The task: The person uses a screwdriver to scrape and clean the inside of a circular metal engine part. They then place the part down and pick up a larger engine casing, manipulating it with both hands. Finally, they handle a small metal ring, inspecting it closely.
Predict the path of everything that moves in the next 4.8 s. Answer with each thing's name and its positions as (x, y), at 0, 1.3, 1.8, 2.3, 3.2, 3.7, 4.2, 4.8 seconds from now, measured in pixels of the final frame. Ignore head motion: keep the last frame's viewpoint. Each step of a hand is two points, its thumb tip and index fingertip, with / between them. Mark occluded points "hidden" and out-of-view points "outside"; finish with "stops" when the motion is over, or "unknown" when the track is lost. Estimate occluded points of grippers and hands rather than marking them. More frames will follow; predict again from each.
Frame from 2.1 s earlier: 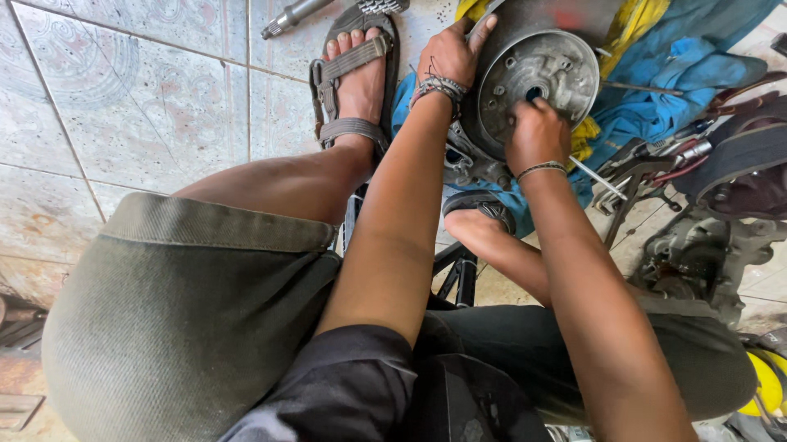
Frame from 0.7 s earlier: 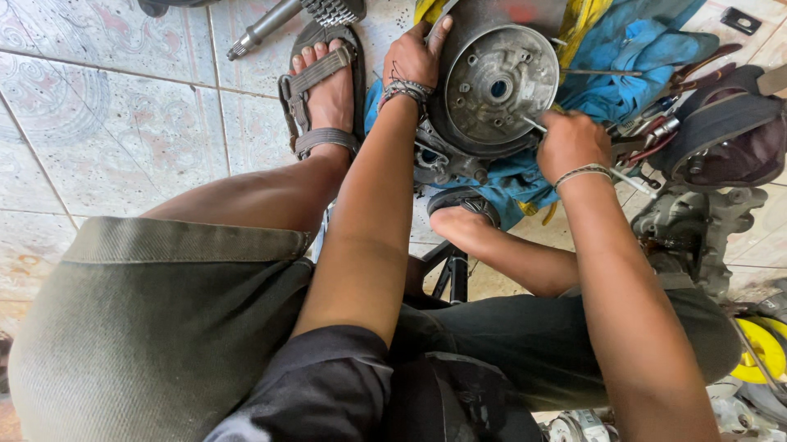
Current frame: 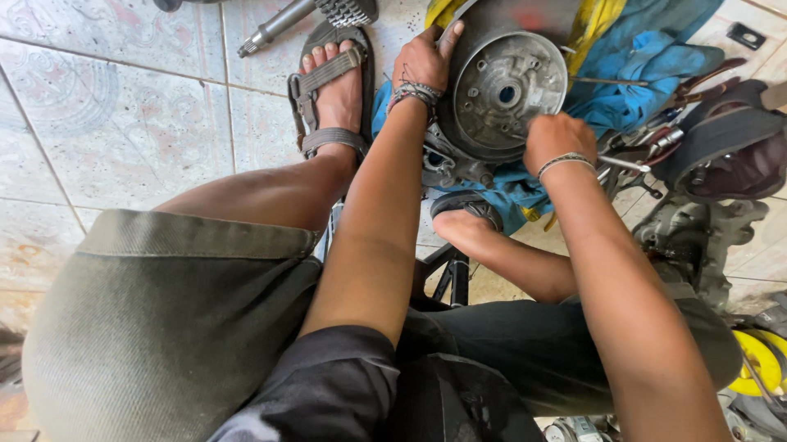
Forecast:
long steel screwdriver: (598, 158) (586, 163) (589, 155) (566, 170) (583, 155) (584, 166) (571, 163) (582, 168)
right hand: (546, 149)/(537, 150) (537, 147)/(530, 141) (539, 144)/(518, 131) (526, 153)/(514, 143) (534, 148)/(531, 147) (530, 148)/(525, 147) (524, 149)/(511, 138) (530, 145)/(521, 136)

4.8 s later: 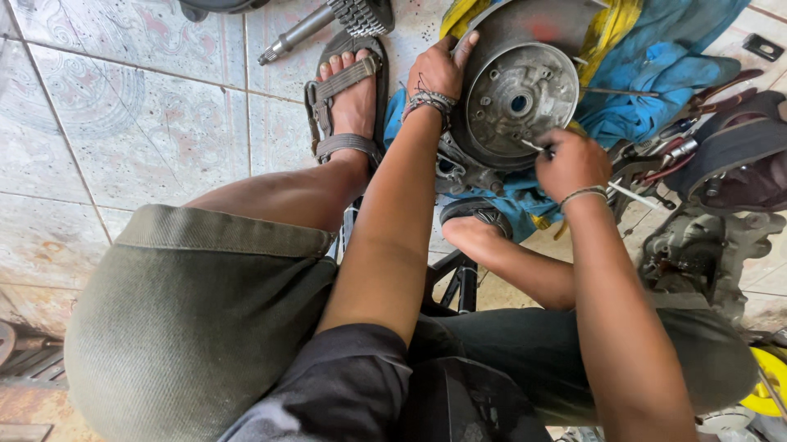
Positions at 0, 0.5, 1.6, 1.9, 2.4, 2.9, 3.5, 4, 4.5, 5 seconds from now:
grey metal engine casing: (512, 98) (504, 96) (631, 156) (670, 168) (720, 158) (595, 102) (537, 136) (558, 146) (535, 125) (531, 102)
long steel screwdriver: (598, 179) (551, 195) (598, 314) (598, 314) (598, 314) (598, 314) (598, 314) (598, 314) (598, 314) hidden
left hand: (476, 37)/(460, 55) (485, 36)/(460, 36) (646, 225)/(623, 179) (679, 265)/(647, 216) (723, 269)/(711, 211) (559, 149)/(552, 113) (508, 194)/(460, 159) (551, 177)/(522, 170) (527, 157)/(496, 120) (494, 131)/(468, 98)
right hand: (545, 156)/(536, 146) (568, 142)/(563, 148) outside/(741, 162) outside outside (646, 138)/(648, 142) (571, 202)/(564, 193) (650, 213)/(634, 209) (615, 175)/(615, 176) (601, 177)/(613, 174)

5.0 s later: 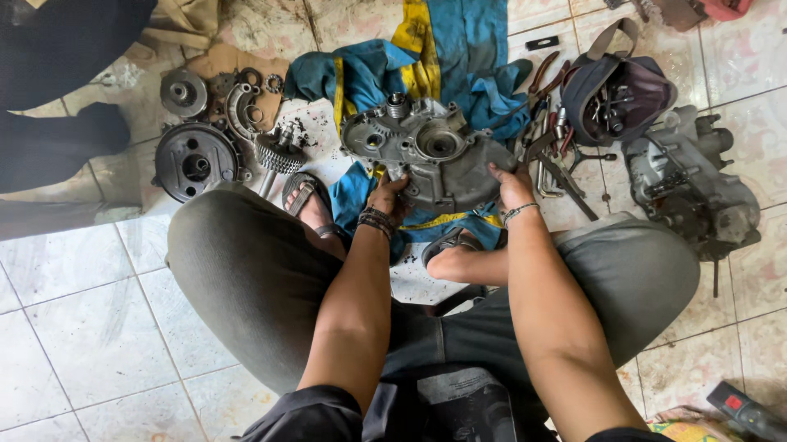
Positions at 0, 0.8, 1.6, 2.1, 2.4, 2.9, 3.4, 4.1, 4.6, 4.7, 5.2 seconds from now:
grey metal engine casing: (430, 153) (424, 172) (403, 167) stops
left hand: (405, 177)/(390, 174) (405, 198)/(391, 192) (380, 183)/(361, 176) (377, 168)/(355, 165) (417, 117)/(403, 102) (383, 103)/(373, 64) (384, 112)/(378, 83) (381, 163)/(378, 151) (384, 160)/(380, 150) (385, 161)/(378, 148) (387, 194)/(401, 173)
right hand: (486, 158)/(504, 155) (482, 204)/(493, 208) (447, 215)/(457, 217) (448, 194)/(466, 212) (480, 154)/(493, 132) (505, 149)/(518, 159) (471, 137)/(478, 116) (466, 156)/(473, 143) (464, 155)/(473, 144) (468, 155)/(474, 144) (462, 198)/(453, 173)

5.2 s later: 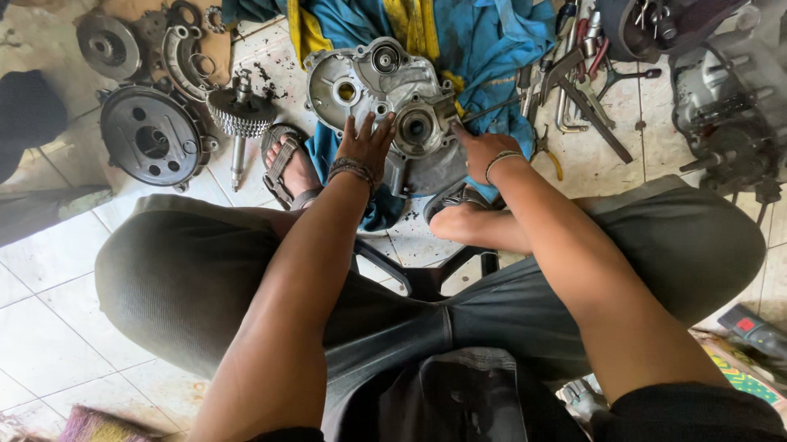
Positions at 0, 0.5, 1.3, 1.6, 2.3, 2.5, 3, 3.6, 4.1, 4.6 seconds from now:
blue and yellow cloth: (461, 59) (461, 59) (461, 59) (461, 59) (461, 59) (448, 74) (452, 75) stops
right hand: (466, 160)/(455, 128) (470, 148)/(460, 131) (461, 145)/(452, 128) (457, 150)/(452, 133) (478, 142)/(501, 141) (470, 163)/(507, 153) (477, 161)/(491, 174) (452, 157)/(443, 140) (445, 155)/(459, 151) (465, 151)/(455, 139)

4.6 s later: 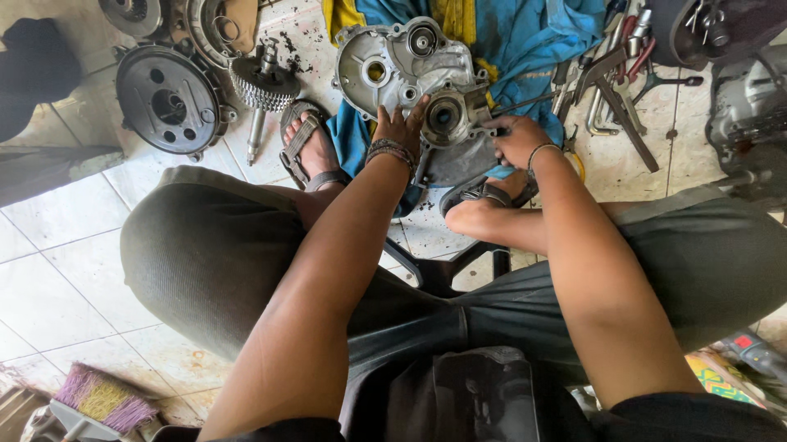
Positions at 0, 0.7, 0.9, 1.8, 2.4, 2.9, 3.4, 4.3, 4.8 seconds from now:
grey metal engine casing: (421, 99) (421, 99) (421, 99) (421, 99) (421, 99) (419, 102) (423, 92) (453, 76) (438, 109)
left hand: (417, 142)/(422, 115) (418, 145)/(423, 113) (417, 142)/(424, 115) (416, 144)/(424, 117) (416, 145)/(424, 118) (405, 152)/(411, 128) (424, 190)/(417, 136) (429, 55)/(438, 37) (416, 72)/(424, 41)
right hand: (495, 139)/(486, 124) (480, 130)/(485, 123) (454, 139)/(459, 122) (460, 140)/(452, 120) (451, 126)/(455, 121) (476, 151)/(492, 152) (477, 108)/(490, 111) (550, 5)/outside (536, 42)/(504, 57)

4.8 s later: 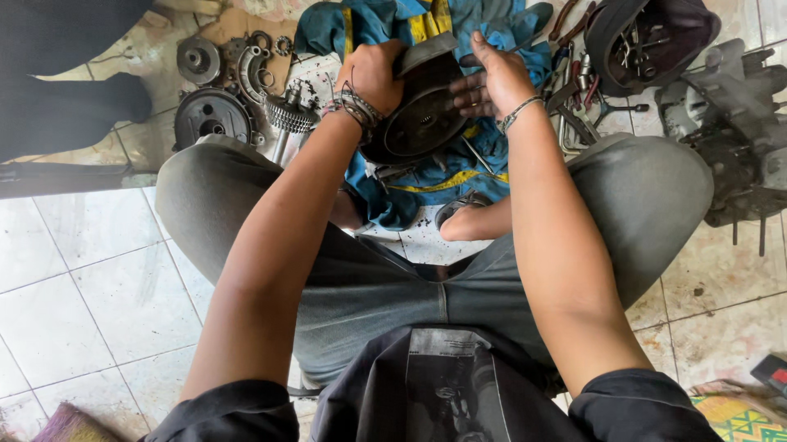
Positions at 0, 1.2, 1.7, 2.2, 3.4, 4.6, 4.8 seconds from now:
grey metal engine casing: (418, 104) hidden hidden (411, 125) (406, 106) stops
long steel screwdriver: (477, 155) hidden (470, 143) (486, 132) (423, 99) (431, 104) (432, 104)
right hand: (475, 35)/(462, 61) (420, 113)/(426, 93) (472, 154)/(476, 152) (495, 145)/(495, 147) (461, 111)/(452, 108) (449, 117)/(464, 133) (450, 116)/(465, 134)

